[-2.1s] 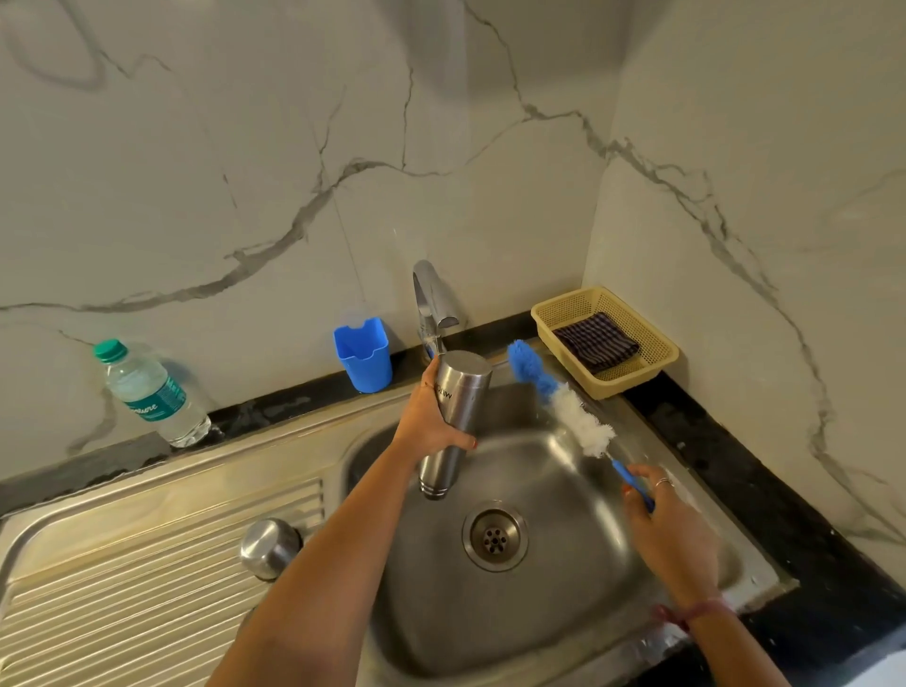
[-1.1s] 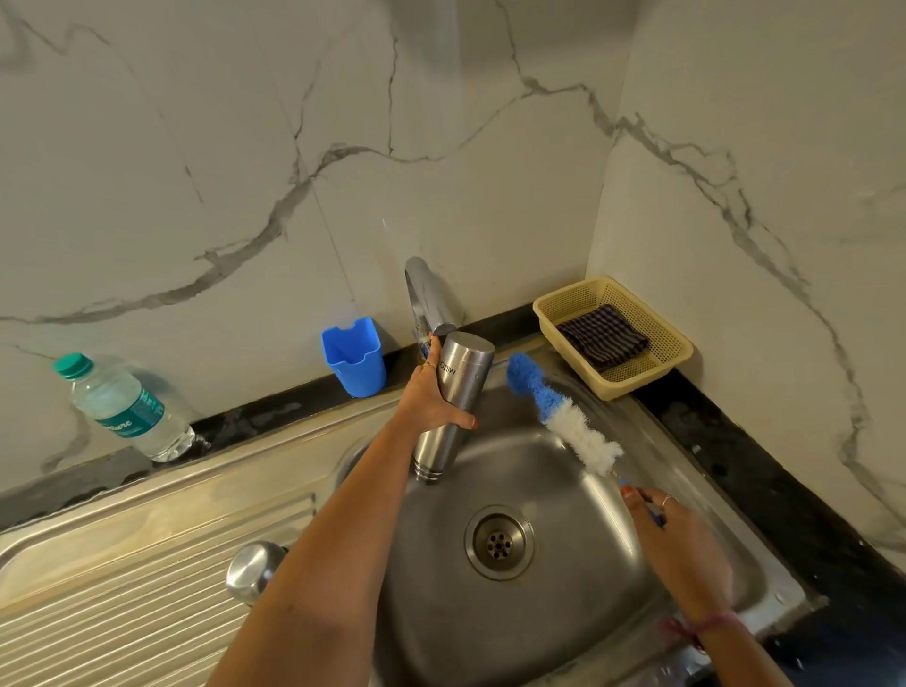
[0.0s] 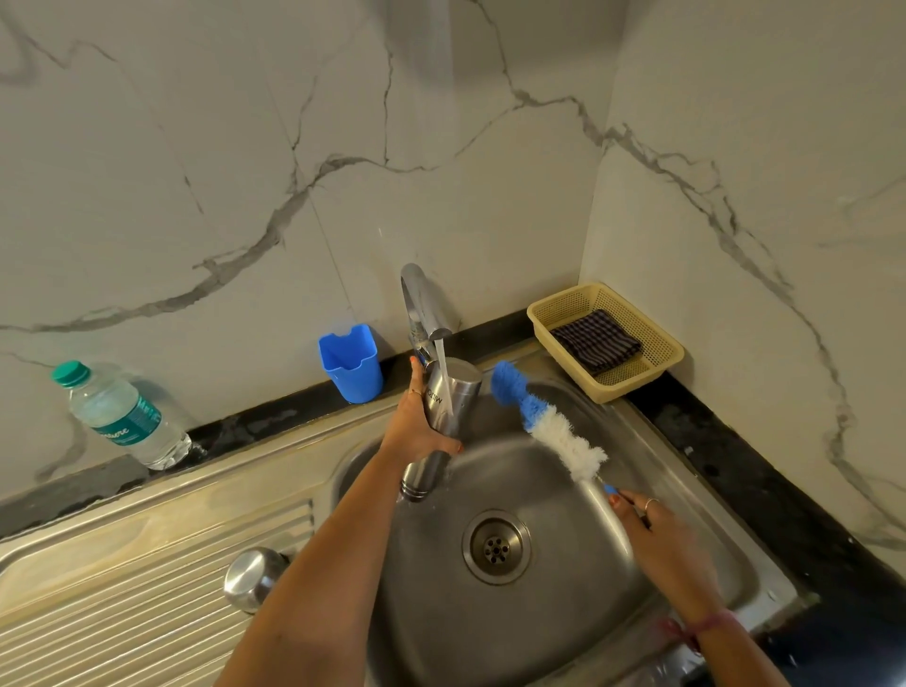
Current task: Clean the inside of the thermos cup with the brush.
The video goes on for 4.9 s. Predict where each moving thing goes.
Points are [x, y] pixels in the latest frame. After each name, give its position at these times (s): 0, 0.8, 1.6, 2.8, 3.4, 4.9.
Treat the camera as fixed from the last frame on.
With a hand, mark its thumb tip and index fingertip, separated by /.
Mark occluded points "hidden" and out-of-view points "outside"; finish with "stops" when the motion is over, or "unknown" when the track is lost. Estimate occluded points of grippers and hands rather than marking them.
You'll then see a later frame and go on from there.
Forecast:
stainless steel thermos: [440, 428] [444, 419] [446, 458] [434, 470] [427, 472] [465, 439]
blue and white bottle brush: [566, 443] [565, 450] [581, 432] [526, 421] [542, 429] [539, 466]
left hand: [467, 452]/[412, 357] [468, 437]/[417, 353] [469, 476]/[436, 420] [463, 482]/[423, 427] [454, 483]/[415, 425] [447, 422]/[465, 422]
right hand: [615, 499]/[611, 492] [611, 504]/[605, 511] [626, 509]/[616, 493] [586, 462]/[565, 441] [608, 463]/[584, 441] [582, 560]/[572, 533]

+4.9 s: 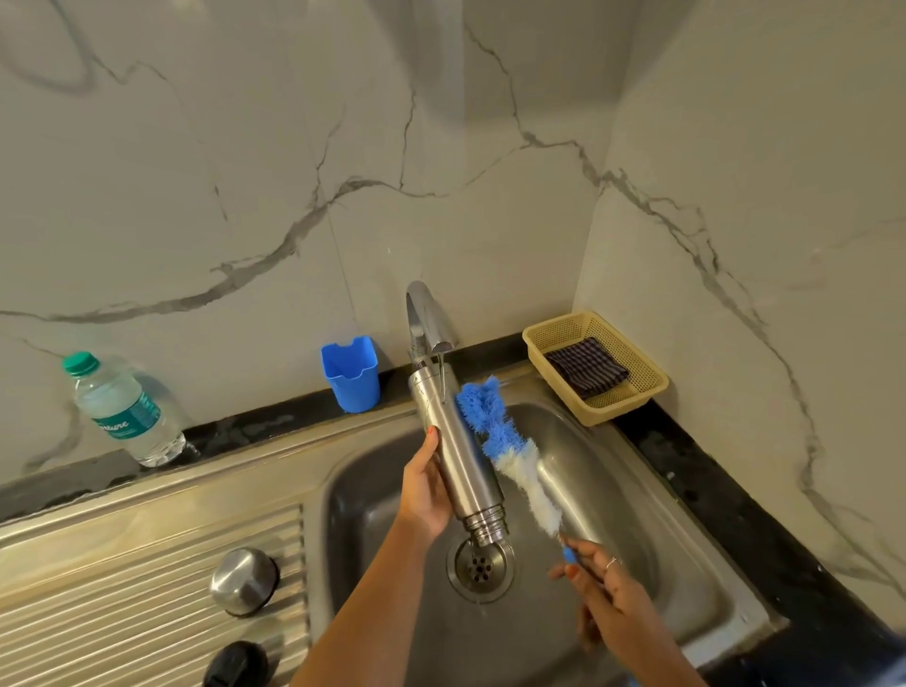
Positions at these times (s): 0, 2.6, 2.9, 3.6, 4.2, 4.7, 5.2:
stainless steel thermos: [457, 452] [439, 453] [430, 445] [455, 468] [441, 465] [423, 456] [412, 450]
blue and white bottle brush: [528, 480] [480, 471] [493, 483] [479, 440] [478, 492] [502, 513] [511, 517]
left hand: [441, 434]/[458, 436] [419, 426]/[453, 434] [407, 419]/[436, 420] [430, 434]/[461, 449] [427, 433]/[454, 440] [408, 426]/[435, 434] [393, 424]/[425, 434]
right hand: [566, 573]/[557, 546] [525, 526]/[534, 544] [535, 537]/[540, 551] [517, 492]/[524, 513] [518, 559]/[522, 577] [542, 580]/[548, 601] [554, 583]/[557, 601]

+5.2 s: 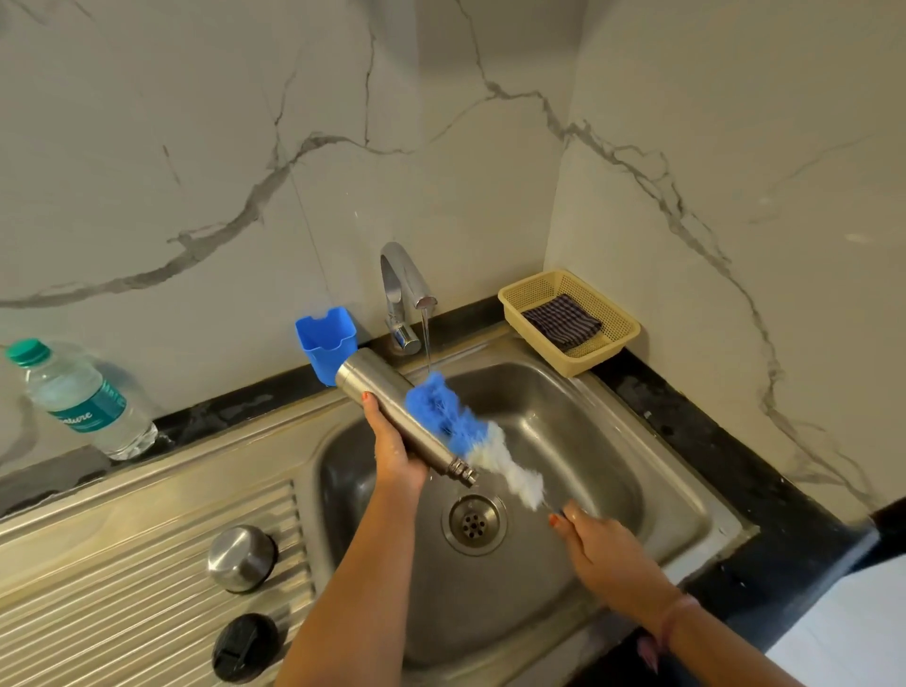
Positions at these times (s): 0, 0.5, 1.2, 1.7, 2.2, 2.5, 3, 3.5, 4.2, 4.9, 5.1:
stainless steel thermos: [401, 415] [444, 430] [436, 427] [436, 422] [420, 403] [458, 414] [461, 424] [446, 417] [457, 419] [454, 419] [421, 401]
blue and white bottle brush: [505, 466] [470, 411] [489, 451] [482, 442] [520, 472] [477, 385] [476, 382] [483, 404] [477, 375] [484, 395] [519, 467]
left hand: [380, 390]/[412, 399] [412, 394]/[442, 399] [413, 386]/[456, 396] [395, 393]/[447, 394] [398, 377]/[432, 385] [432, 375]/[457, 390] [428, 382]/[464, 396] [420, 381]/[453, 394] [446, 389]/[467, 401] [431, 382]/[452, 394] [399, 373]/[432, 386]
right hand: [552, 520]/[555, 537] [514, 462]/[520, 485] [534, 512]/[538, 529] [519, 503]/[521, 518] [561, 536]/[561, 556] [516, 440]/[522, 464] [513, 435]/[520, 464] [520, 461]/[525, 491] [508, 430]/[513, 462] [522, 454]/[527, 483] [564, 528]/[562, 549]

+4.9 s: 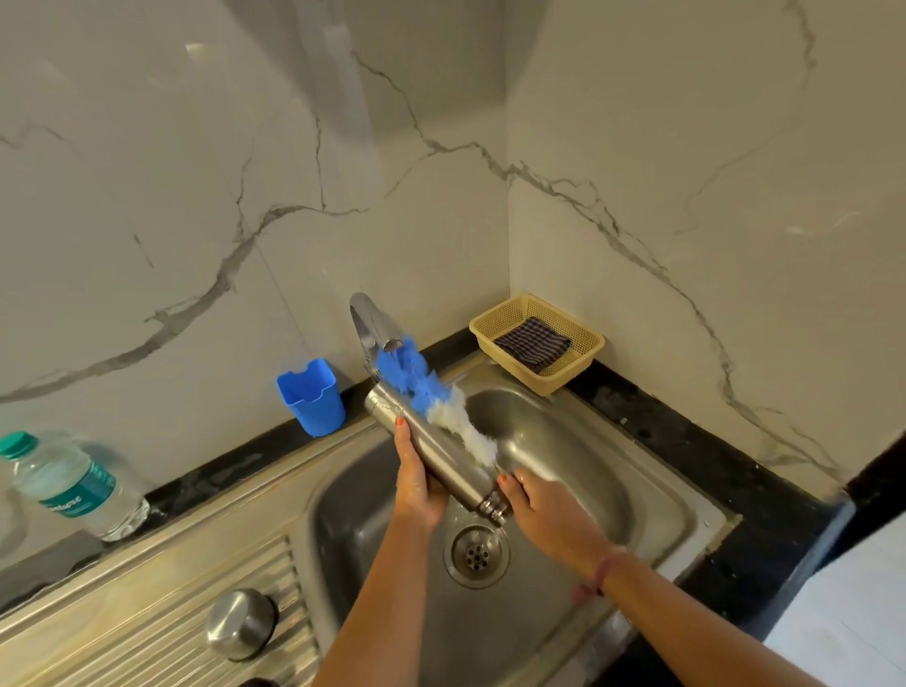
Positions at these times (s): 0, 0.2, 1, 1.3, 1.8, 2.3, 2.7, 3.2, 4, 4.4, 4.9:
stainless steel thermos: [437, 452] [405, 439] [425, 451] [448, 457] [443, 459] [413, 438] [399, 439] [434, 446] [437, 465] [393, 436] [363, 456]
blue and white bottle brush: [460, 425] [504, 490] [492, 463] [475, 418] [465, 435] [474, 460] [513, 500] [444, 404] [472, 443] [506, 471] [515, 460]
left hand: [410, 419]/[435, 428] [378, 415]/[414, 423] [387, 418]/[419, 423] [423, 423]/[452, 436] [406, 423]/[444, 431] [382, 409]/[418, 411] [371, 416]/[405, 425] [403, 421]/[430, 430] [412, 426]/[431, 442] [381, 419]/[367, 429] [350, 439]/[338, 463]
right hand: [503, 477]/[512, 505] [552, 544]/[555, 566] [536, 521]/[544, 549] [512, 468]/[519, 497] [508, 485]/[517, 511] [524, 507]/[534, 529] [565, 549]/[566, 576] [486, 444]/[498, 473] [515, 485]/[527, 513] [551, 521]/[562, 552] [562, 516]/[550, 489]

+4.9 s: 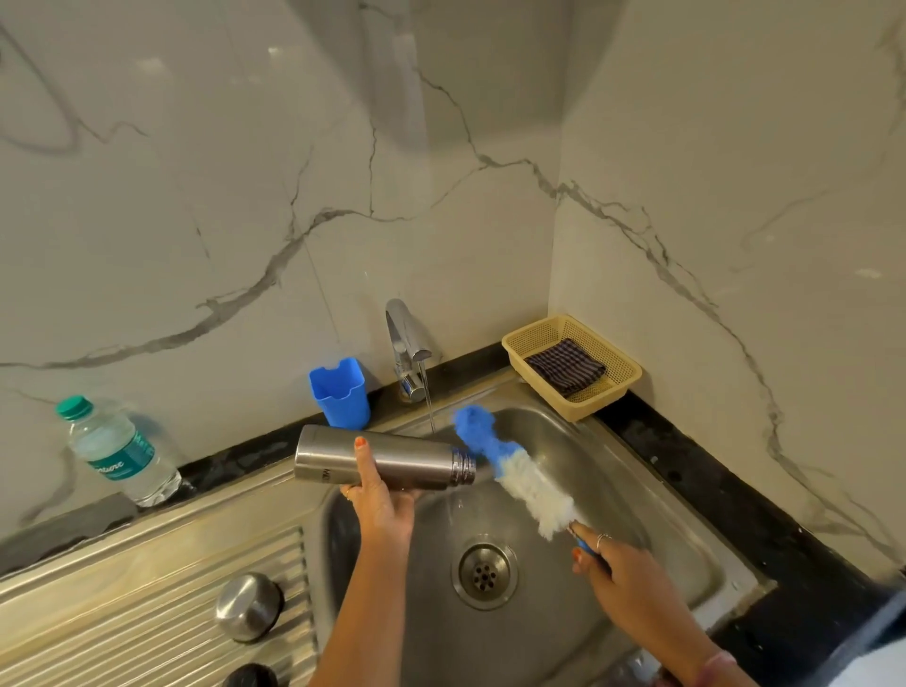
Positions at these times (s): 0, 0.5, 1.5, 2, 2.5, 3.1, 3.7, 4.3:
stainless steel thermos: [382, 459] [360, 472] [360, 470] [372, 470] [366, 464] [357, 468] [369, 460] [359, 468]
blue and white bottle brush: [532, 486] [513, 498] [489, 474] [494, 460] [487, 458] [499, 467] [495, 446] [485, 445]
left hand: [371, 441]/[357, 463] [371, 449]/[348, 479] [368, 448]/[338, 479] [382, 452]/[356, 476] [370, 455]/[355, 474] [368, 455]/[354, 468] [392, 446]/[373, 458] [393, 450]/[374, 459]
right hand: [576, 552]/[566, 521] [560, 545]/[549, 508] [528, 509]/[518, 480] [529, 489]/[516, 471] [523, 487]/[513, 459] [547, 496]/[531, 468] [533, 473]/[518, 447] [531, 467]/[506, 454]

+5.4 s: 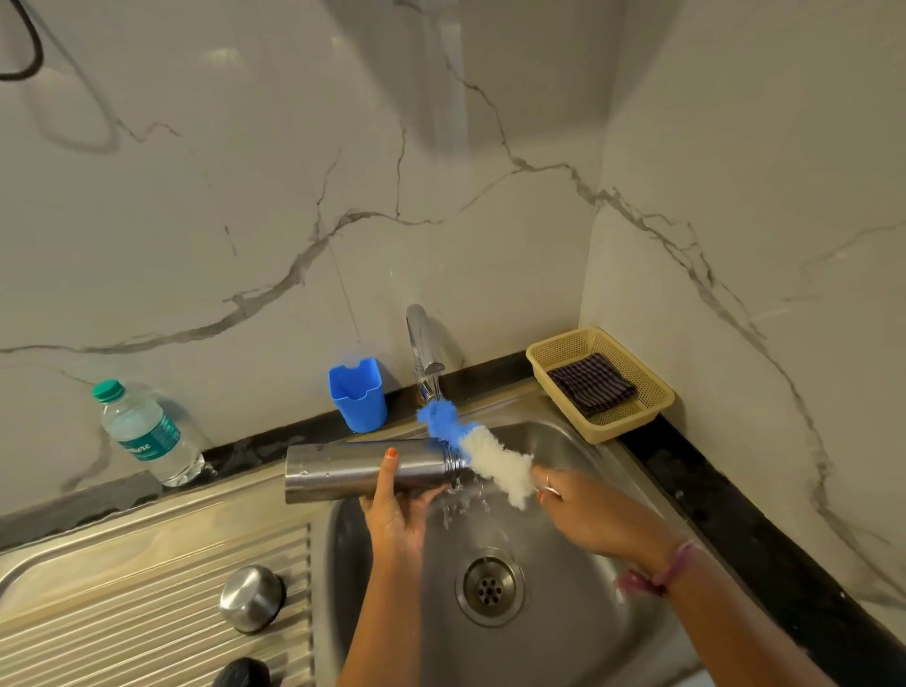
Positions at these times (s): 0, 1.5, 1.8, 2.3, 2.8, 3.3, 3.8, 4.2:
blue and white bottle brush: [494, 460] [487, 468] [492, 468] [492, 467] [513, 469] [506, 466] [495, 455] [495, 458]
right hand: [540, 486]/[517, 463] [528, 501]/[507, 493] [530, 500]/[513, 495] [532, 495]/[517, 492] [558, 489]/[546, 490] [550, 487]/[540, 472] [537, 479]/[527, 470] [540, 480]/[532, 486]

